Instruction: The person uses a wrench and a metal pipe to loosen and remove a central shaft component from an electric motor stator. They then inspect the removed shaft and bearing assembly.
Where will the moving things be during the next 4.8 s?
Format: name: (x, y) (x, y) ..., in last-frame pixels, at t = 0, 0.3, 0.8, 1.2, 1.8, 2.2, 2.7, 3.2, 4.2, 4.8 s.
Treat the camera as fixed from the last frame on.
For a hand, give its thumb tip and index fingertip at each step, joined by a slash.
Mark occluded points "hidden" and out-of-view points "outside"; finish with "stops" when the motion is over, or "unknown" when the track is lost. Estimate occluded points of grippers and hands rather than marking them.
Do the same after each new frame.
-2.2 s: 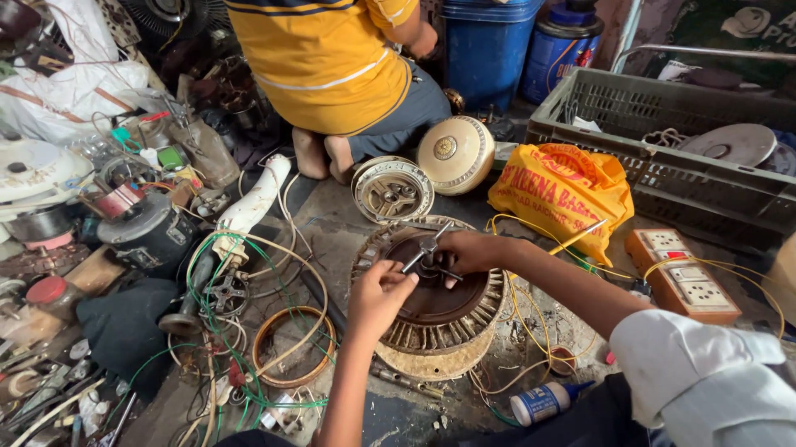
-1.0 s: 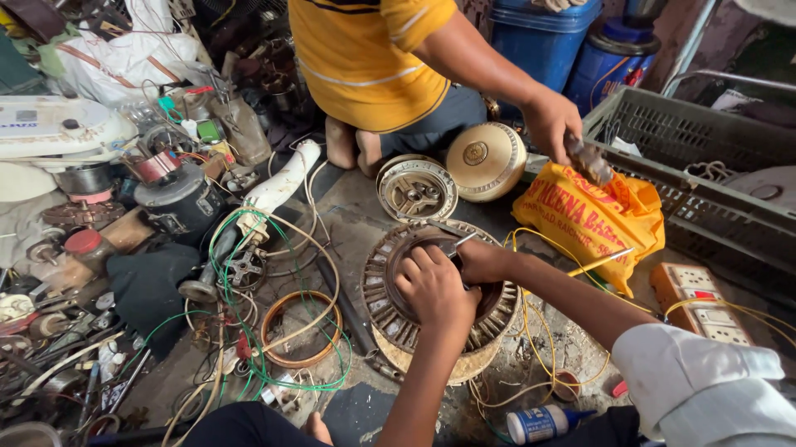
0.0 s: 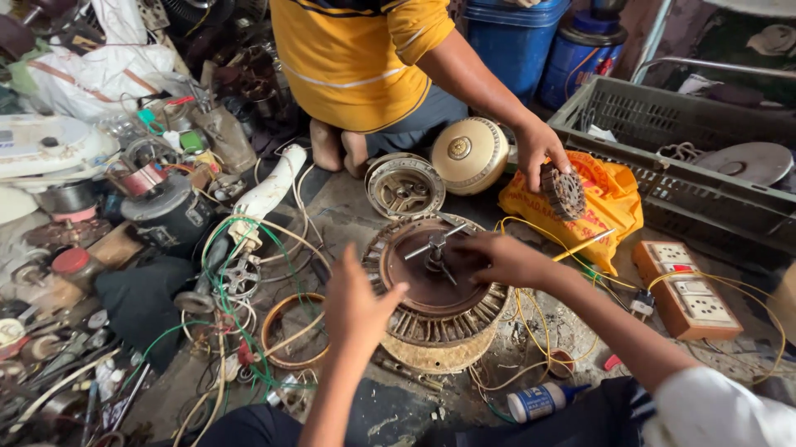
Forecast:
flat dark metal bar: (458, 222) (468, 225) (498, 184) (473, 205) (445, 208) (438, 199) (444, 197) (450, 196) (434, 243) hidden
left hand: (405, 286)/(348, 245) (352, 309)/(334, 306) (350, 307)/(346, 306) (353, 308)/(347, 306) (417, 278)/(386, 247) (447, 251)/(432, 232) (446, 243)/(434, 233) (447, 242)/(434, 238) (438, 264)/(434, 235) (446, 244)/(437, 253)
right hand: (478, 282)/(455, 245) (487, 245)/(495, 230) (538, 169)/(539, 167) (491, 183)/(499, 179) (453, 191)/(459, 183) (434, 192)/(442, 187) (442, 189)/(452, 195) (449, 185)/(457, 188) (467, 261)/(476, 247) (447, 281)/(450, 262)

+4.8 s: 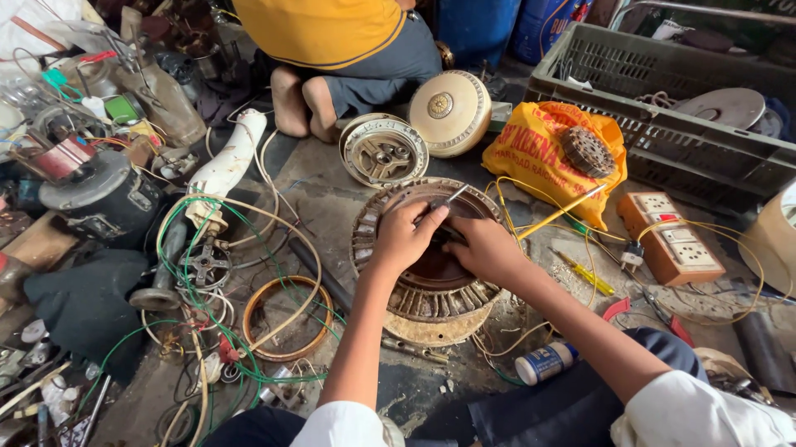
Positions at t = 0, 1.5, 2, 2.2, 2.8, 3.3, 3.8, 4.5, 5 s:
flat dark metal bar: hidden (487, 176) (476, 179) (479, 179) (479, 181) (455, 177) (486, 184) (488, 190) (492, 198)
left hand: (446, 210)/(434, 220) (447, 213)/(429, 200) (449, 213)/(430, 203) stops
right hand: (448, 250)/(449, 229) (484, 180)/(488, 170) (472, 183)/(477, 171) (472, 184)/(477, 174) (473, 189)/(476, 177) (455, 182)/(456, 171) (483, 181)/(486, 173) (483, 189)/(481, 180) (490, 198)/(489, 189)

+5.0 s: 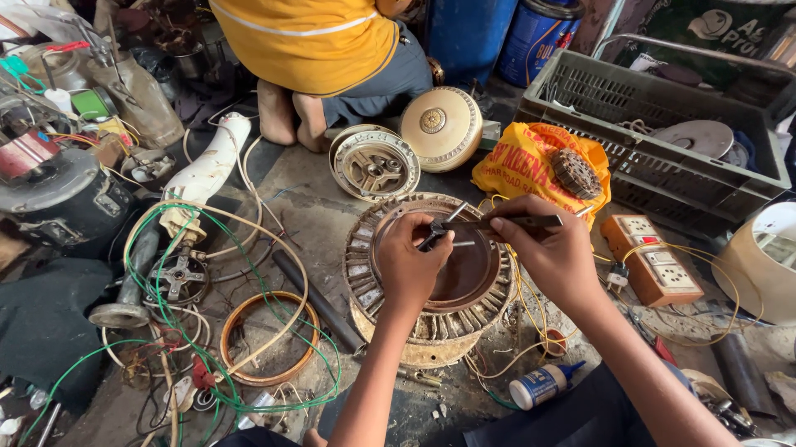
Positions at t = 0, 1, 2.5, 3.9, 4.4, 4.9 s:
T-handle wrench on motor shaft: (439, 227) (439, 236) (436, 240) (438, 245) (439, 253) (439, 246)
flat dark metal bar: (500, 223) (445, 189) (444, 209) (442, 222) (441, 224) (444, 228)
left hand: (451, 236)/(435, 228) (429, 248)/(433, 220) (443, 267)/(425, 246) (447, 270)/(436, 254) (447, 287)/(432, 266) (447, 275)/(433, 252)
right hand: (499, 224)/(497, 214) (443, 194)/(442, 189) (442, 196)/(447, 186) (437, 203)/(439, 188) (368, 152)/(375, 118) (374, 195)/(386, 147)

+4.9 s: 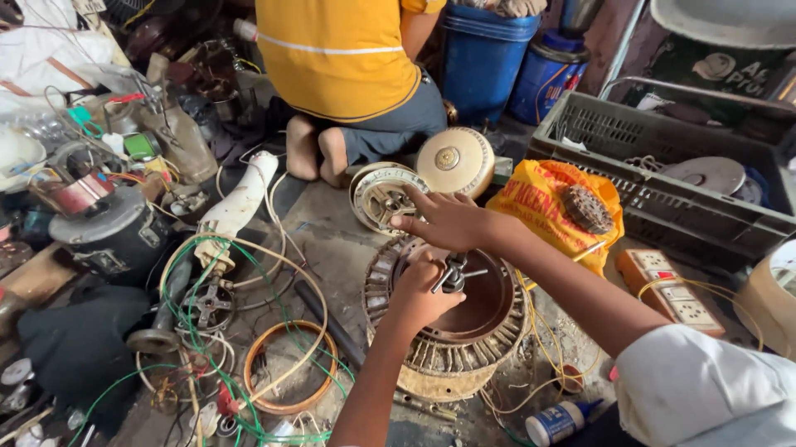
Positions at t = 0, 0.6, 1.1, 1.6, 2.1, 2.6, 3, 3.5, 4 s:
flat dark metal bar: (458, 255) (452, 248) (454, 237) (452, 240) (446, 238) (446, 239) (443, 241) (441, 236) (449, 238)
left hand: (460, 298)/(447, 277) (458, 299)/(448, 266) (456, 291)/(453, 258) (447, 296)/(440, 279) (459, 293)/(455, 268) (456, 296)/(442, 268) (458, 295)/(436, 275) (440, 300)/(436, 261) (429, 289)/(438, 267)
right hand: (394, 223)/(406, 181) (387, 215)/(412, 179) (477, 254)/(484, 241) (460, 292)/(465, 271) (463, 278)/(462, 265) (460, 278)/(463, 268) (461, 279)/(462, 270) (459, 282)/(457, 268) (447, 304)/(454, 277)

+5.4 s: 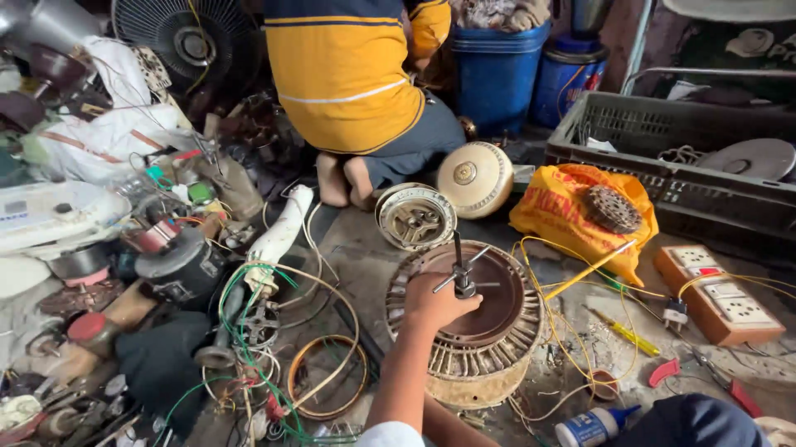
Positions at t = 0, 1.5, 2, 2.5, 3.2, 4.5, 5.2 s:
dark metal pipe: (361, 338) (472, 219) (460, 226) (465, 240) (452, 229) (456, 228) (440, 212)
right hand: (435, 360)/(429, 330) (529, 259)/(509, 212) (518, 264)/(490, 214) (505, 265)/(476, 223) (503, 261)/(471, 219) (510, 236)/(501, 206) (493, 220)/(480, 208)

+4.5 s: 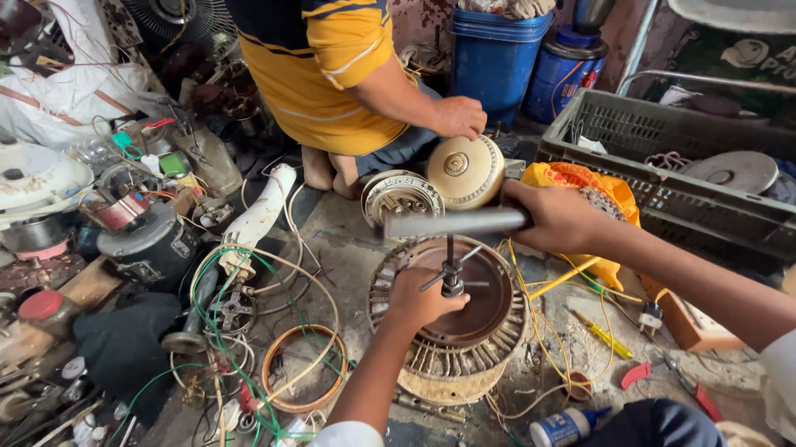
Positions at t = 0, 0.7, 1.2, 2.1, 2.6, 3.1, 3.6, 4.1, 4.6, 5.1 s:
dark metal pipe: (460, 223) (444, 201) (443, 231) outside stops
left hand: (465, 302)/(437, 292) (469, 307)/(446, 293) (473, 307)/(446, 291) (458, 310)/(460, 268) (458, 310)/(448, 287) (460, 307)/(447, 282) (462, 302)/(453, 281) (457, 305)/(447, 278) (446, 288)/(457, 253) (483, 269)/(483, 254)
right hand: (512, 235)/(506, 204) (496, 218)/(483, 204) (512, 232)/(489, 208) (489, 316)/(499, 286) (475, 289)/(491, 285) (475, 290)/(490, 289) (480, 288)/(486, 286) (467, 290)/(477, 285) (450, 306)/(462, 278) (450, 311)/(466, 293)

